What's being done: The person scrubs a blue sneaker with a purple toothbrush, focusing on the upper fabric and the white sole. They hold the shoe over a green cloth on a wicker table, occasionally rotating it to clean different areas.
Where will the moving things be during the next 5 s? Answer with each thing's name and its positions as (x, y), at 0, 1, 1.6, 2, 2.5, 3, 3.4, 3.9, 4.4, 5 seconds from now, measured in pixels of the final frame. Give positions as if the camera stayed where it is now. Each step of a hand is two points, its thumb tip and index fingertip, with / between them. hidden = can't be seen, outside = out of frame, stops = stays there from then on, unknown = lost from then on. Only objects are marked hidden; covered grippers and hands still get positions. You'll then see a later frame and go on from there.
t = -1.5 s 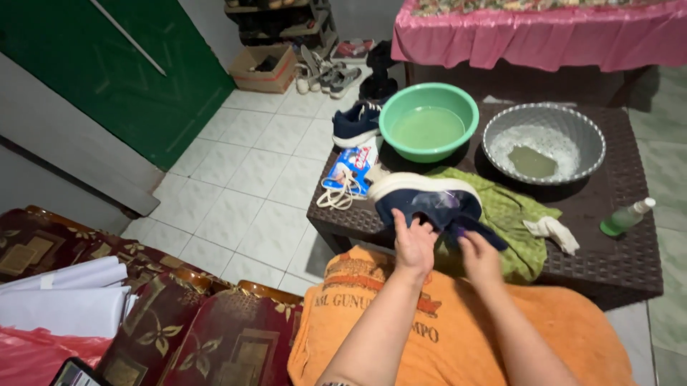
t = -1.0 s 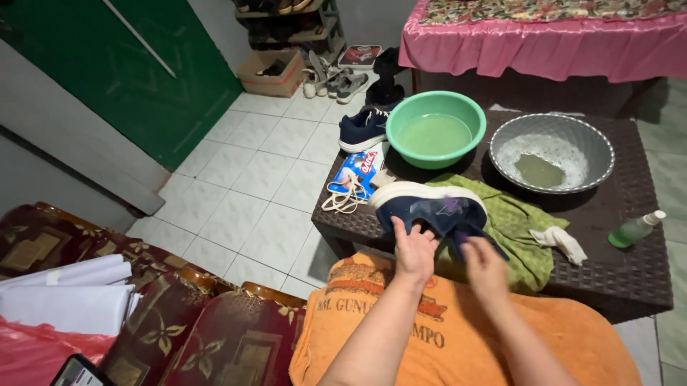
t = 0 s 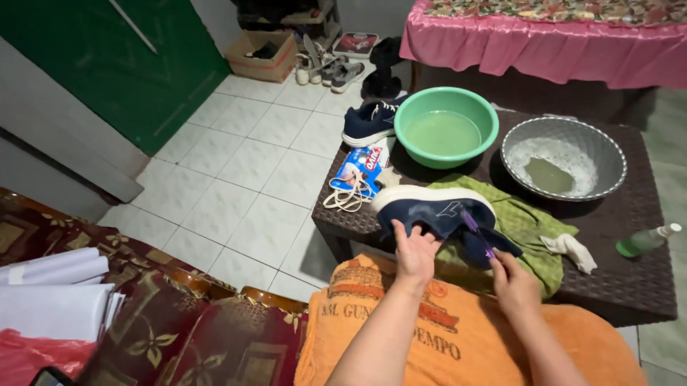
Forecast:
navy sneaker without laces: (433, 212) (433, 214) (447, 214) (445, 215) (439, 216) (431, 219) (431, 217) (434, 218) (440, 211) (449, 201)
purple toothbrush: (479, 235) (493, 233) (458, 210) (476, 219) (511, 236) (505, 230) (503, 230) (535, 177) (550, 181) (535, 193)
left hand: (391, 222)/(420, 220) (392, 221)/(420, 209) (428, 222)/(446, 213) (424, 222)/(442, 211) (405, 220)/(422, 211) (399, 226)/(413, 217) (397, 223)/(414, 217) (402, 221)/(422, 216) (419, 224)/(421, 232) (416, 204)/(441, 190)
right hand: (493, 261)/(493, 253) (497, 250)/(498, 248) (475, 238)/(471, 229) (489, 245)/(487, 237) (513, 256)/(514, 256) (510, 252)/(508, 251) (507, 253)/(507, 265) (563, 190)/(554, 189) (579, 204)/(572, 200) (552, 226)/(546, 217)

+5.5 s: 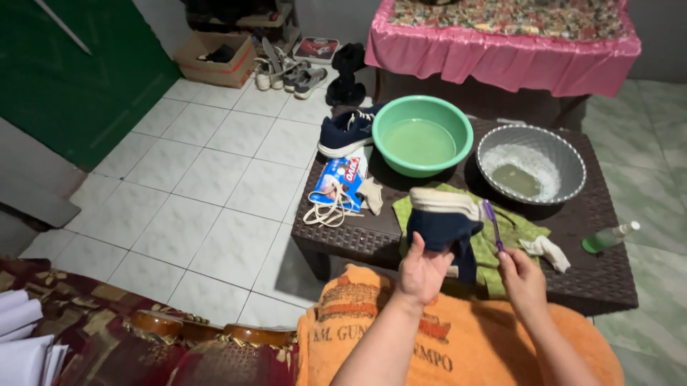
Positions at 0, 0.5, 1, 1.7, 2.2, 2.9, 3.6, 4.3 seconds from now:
navy sneaker without laces: (441, 220) (427, 216) (429, 217) (420, 216) (427, 216) (423, 218) (426, 219) (428, 224)
purple toothbrush: (494, 226) (483, 221) (467, 220) (472, 230) (446, 236) (474, 242) (476, 246) (456, 228)
left hand: (414, 229)/(439, 210) (390, 224)/(417, 206) (388, 223)/(414, 207) (378, 230)/(405, 214) (391, 232)/(414, 217) (381, 232)/(418, 210) (380, 231)/(410, 213) (384, 232)/(412, 216)
right hand: (504, 253)/(496, 252) (491, 248)/(483, 250) (473, 244)/(471, 239) (480, 250)/(475, 248) (459, 256)/(455, 247) (489, 265)/(489, 259) (486, 261)/(485, 255) (466, 248)/(464, 241)

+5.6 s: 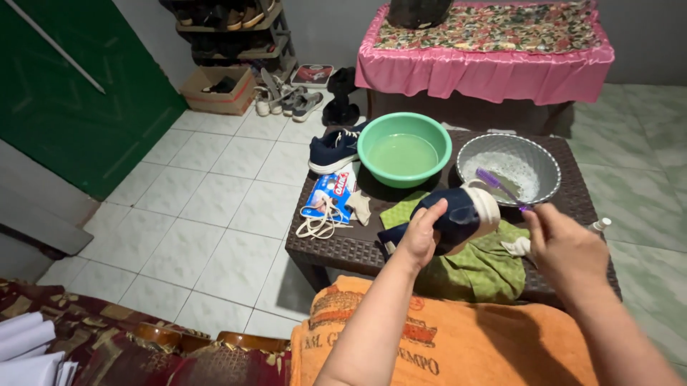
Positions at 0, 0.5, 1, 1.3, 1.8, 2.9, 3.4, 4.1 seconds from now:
navy sneaker without laces: (451, 218) (458, 222) (418, 247) (418, 228) (434, 230) (431, 240) (436, 249) (430, 235)
purple toothbrush: (503, 190) (507, 231) (436, 246) (430, 244) (421, 242) (442, 243) (480, 253) (513, 204)
left hand: (443, 202)/(447, 209) (443, 197)/(449, 197) (360, 222)/(393, 223) (401, 233)/(366, 226) (424, 248)/(387, 221) (408, 259)/(378, 232) (412, 274)/(387, 234) (399, 248)/(374, 234)
right hand: (527, 216)/(537, 221) (533, 261)/(532, 252) (449, 270)/(446, 269) (445, 270)/(441, 260) (436, 267)/(432, 253) (457, 267)/(455, 259) (488, 269)/(488, 268) (526, 231)/(530, 225)

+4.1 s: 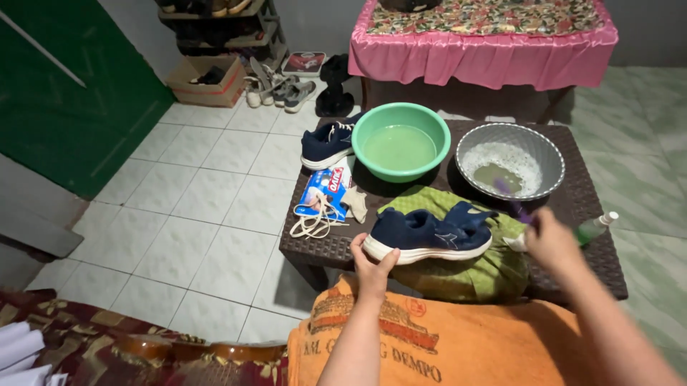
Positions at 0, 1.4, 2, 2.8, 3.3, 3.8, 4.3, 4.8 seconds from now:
purple toothbrush: (513, 200) (432, 240) (435, 241) (443, 245) (447, 232) (467, 241) (449, 247) (439, 250)
left hand: (394, 251)/(368, 236) (416, 254)/(379, 231) (430, 259)/(386, 227) (433, 269)/(396, 231) (434, 270)/(393, 232) (428, 270)/(389, 230) (413, 263)/(373, 231) (398, 254)/(361, 231)
right hand: (528, 229)/(532, 221) (452, 267)/(448, 254) (456, 269)/(452, 258) (468, 270)/(464, 253) (471, 260)/(468, 247) (480, 270)/(476, 260) (464, 276)/(461, 264) (452, 273)/(450, 266)

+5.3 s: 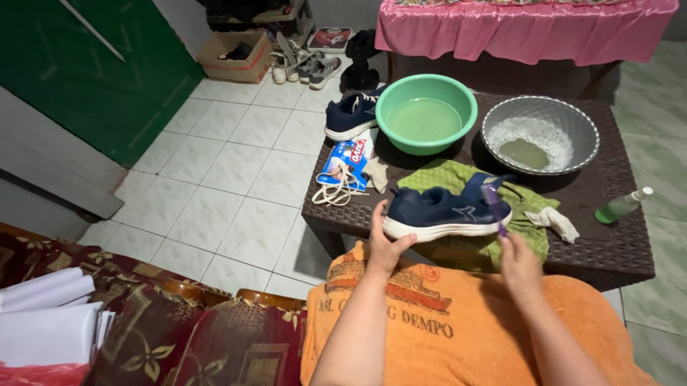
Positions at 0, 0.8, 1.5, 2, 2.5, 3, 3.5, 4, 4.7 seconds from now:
navy sneaker without laces: (445, 213) (449, 217) (459, 217) (461, 215) (450, 207) (446, 206) (441, 205) (443, 209) (451, 216)
purple toothbrush: (497, 213) (470, 228) (470, 220) (452, 226) (476, 225) (477, 218) (475, 225) (504, 220) (461, 227)
left hand: (419, 237)/(387, 200) (419, 239)/(396, 202) (441, 244)/(411, 203) (440, 242)/(413, 201) (407, 222)/(389, 199) (401, 217)/(384, 199) (415, 222)/(379, 201) (408, 228)/(381, 202) (420, 234)/(394, 197)
right hand: (504, 237)/(505, 233) (482, 251)/(481, 246) (481, 244)/(484, 237) (468, 252)/(464, 245) (484, 248)/(483, 242) (487, 246)/(486, 241) (486, 250)/(490, 245) (515, 244)/(518, 247) (475, 253)/(476, 249)

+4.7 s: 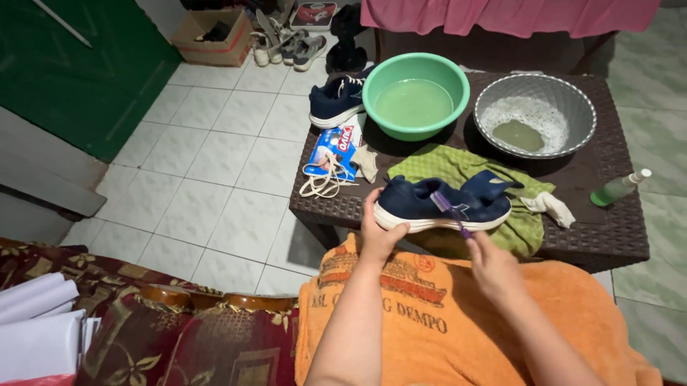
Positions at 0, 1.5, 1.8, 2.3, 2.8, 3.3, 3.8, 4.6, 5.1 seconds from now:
navy sneaker without laces: (441, 206) (439, 202) (444, 202) (440, 201) (435, 195) (424, 190) (433, 178) (442, 189) (443, 197)
purple toothbrush: (452, 216) (513, 204) (448, 207) (492, 205) (460, 217) (496, 200) (543, 141) (490, 193) (454, 214)
left hand: (410, 226)/(382, 188) (411, 223)/(376, 193) (420, 224)/(384, 193) (412, 223)/(375, 195) (402, 212)/(369, 195) (389, 212)/(369, 206) (409, 220)/(385, 194) (442, 231)/(429, 224) (423, 216)/(415, 207)
right hand: (467, 242)/(468, 237) (524, 229)/(526, 235) (465, 234)/(465, 225) (503, 228)/(503, 228) (473, 240)/(478, 239) (505, 227)/(507, 230) (570, 163)/(568, 156) (500, 218)/(495, 223) (469, 233)/(467, 223)

